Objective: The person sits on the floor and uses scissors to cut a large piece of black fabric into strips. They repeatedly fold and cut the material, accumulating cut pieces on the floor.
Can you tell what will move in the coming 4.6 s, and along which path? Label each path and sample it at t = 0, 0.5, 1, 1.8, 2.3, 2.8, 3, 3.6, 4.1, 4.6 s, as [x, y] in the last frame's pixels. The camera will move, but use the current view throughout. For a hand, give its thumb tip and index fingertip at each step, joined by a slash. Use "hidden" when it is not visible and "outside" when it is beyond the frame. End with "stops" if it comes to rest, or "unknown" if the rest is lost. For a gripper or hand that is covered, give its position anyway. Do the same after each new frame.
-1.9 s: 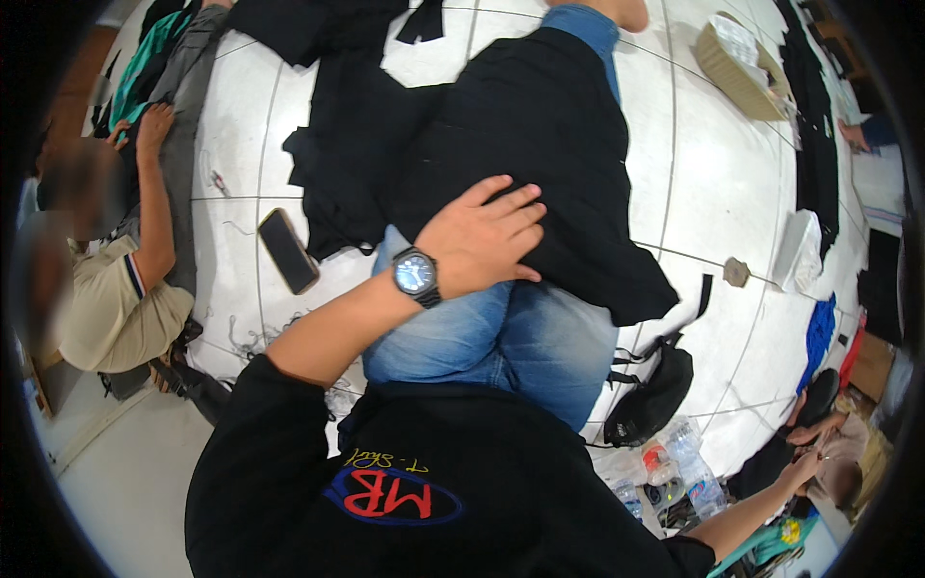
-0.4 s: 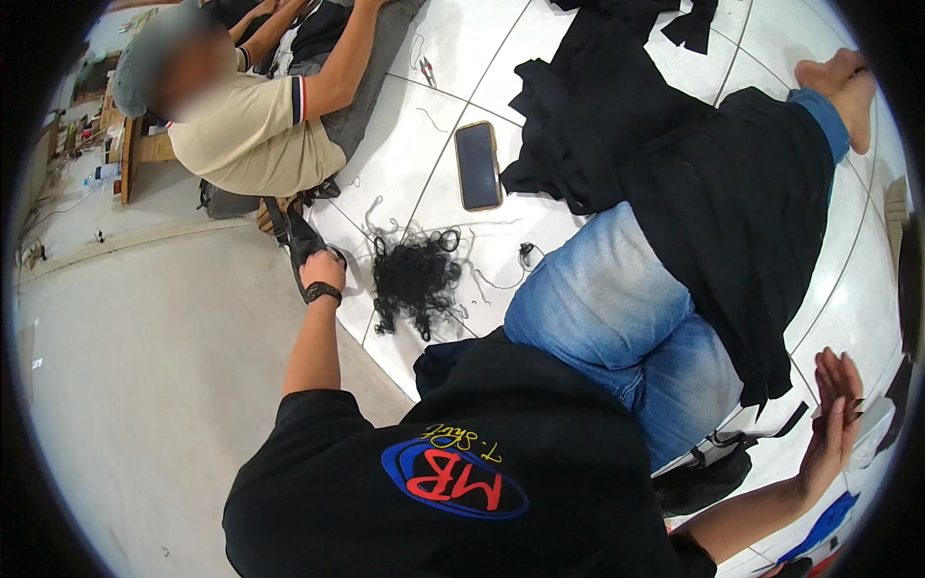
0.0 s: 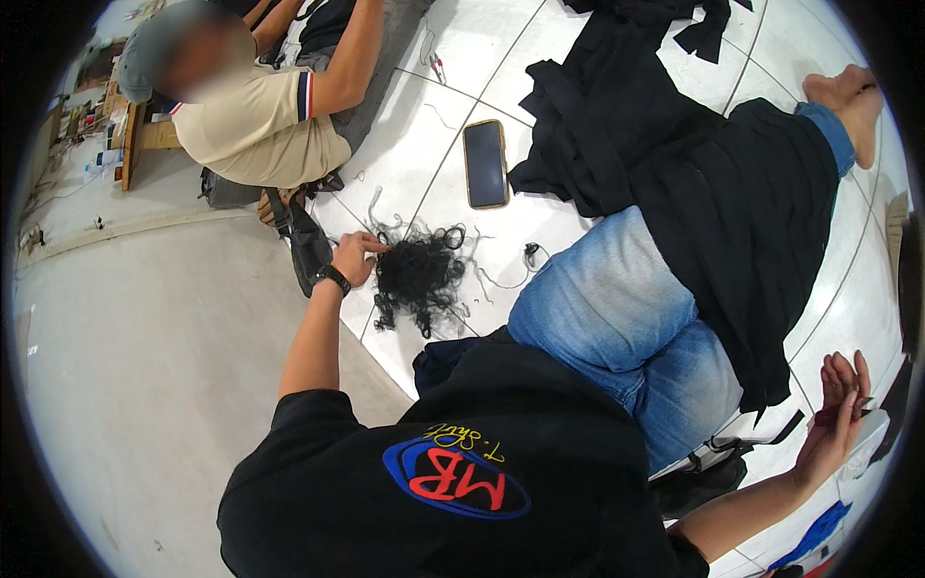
large black fabric panel of joined strips: [740, 231] [740, 231] [753, 219] [861, 225] [762, 227] [746, 211] [742, 208] [745, 207] [745, 204] [735, 204]
small red thread snips: [858, 405] [822, 421] [859, 419] hidden [761, 399] [748, 397] [750, 374] [770, 375] [777, 381] [793, 422]
left hand: [373, 260]/[377, 252] [372, 214]/[368, 218] [686, 287]/[697, 279] [723, 97]/[746, 107] [618, 211]/[607, 157] [750, 357]/[756, 354] [759, 353]/[760, 345] [780, 351]/[776, 340] [779, 349]/[777, 339] [746, 376]/[783, 337]
right hand: [856, 390]/[855, 353] [854, 409]/[851, 385] [774, 375]/[761, 395] unknown

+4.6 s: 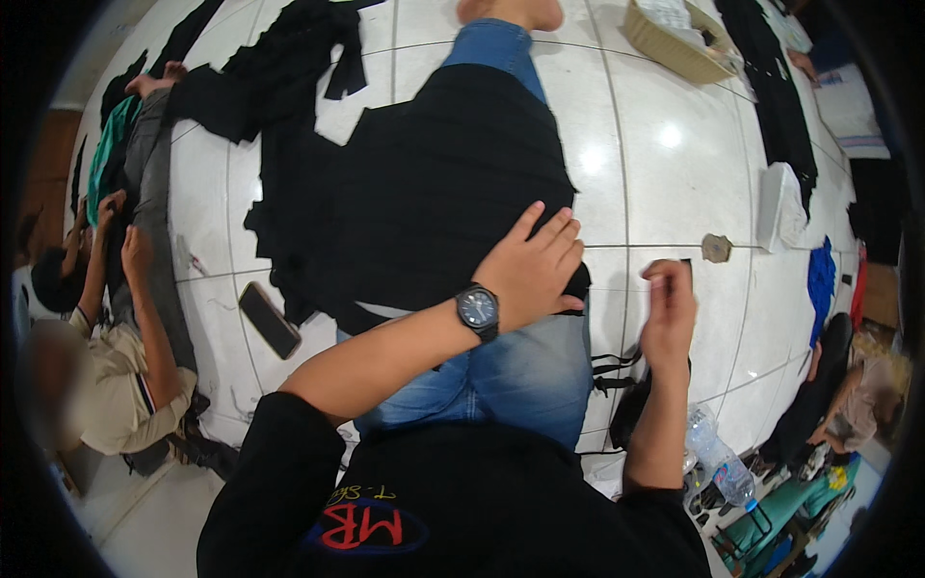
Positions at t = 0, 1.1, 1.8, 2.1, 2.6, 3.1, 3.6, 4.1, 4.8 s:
small red thread snips: [665, 293] hidden [636, 340] [641, 348] [649, 361] [658, 376] [712, 374] [754, 370] hidden
left hand: [577, 306]/[581, 246] [545, 291]/[553, 237] [531, 288]/[541, 234] [521, 269]/[540, 235] [546, 323]/[564, 280] [520, 315]/[527, 254] [506, 297]/[512, 258] [507, 302]/[510, 255] [482, 299]/[486, 253]
right hand: [652, 281]/[654, 271] [644, 330]/[640, 361] [641, 307]/[618, 311] [659, 321]/[669, 326] [638, 326]/[651, 325] [675, 342]/[651, 349] [718, 352]/[730, 364] [784, 333]/[772, 319] [628, 317]/[643, 317]

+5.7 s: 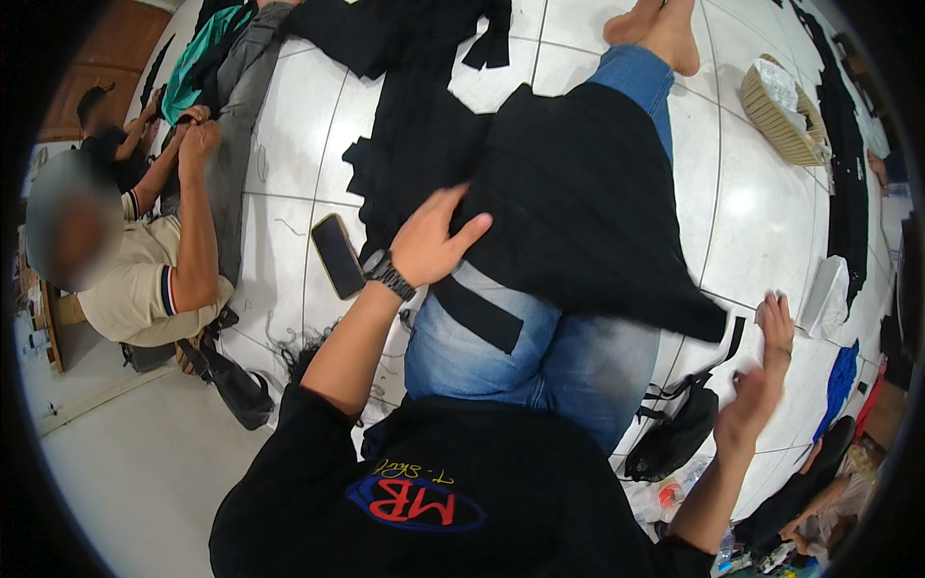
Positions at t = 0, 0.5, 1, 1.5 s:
large black fabric panel of joined strips: [574, 205] [589, 156] [575, 202] [582, 208]
left hand: [491, 222]/[466, 195] [449, 208]/[464, 170] [426, 258]/[446, 230] [587, 289]/[606, 255]
right hand: [744, 348]/[751, 318] [844, 161]/[859, 182] [697, 362]/[703, 383] [729, 370]/[738, 388]

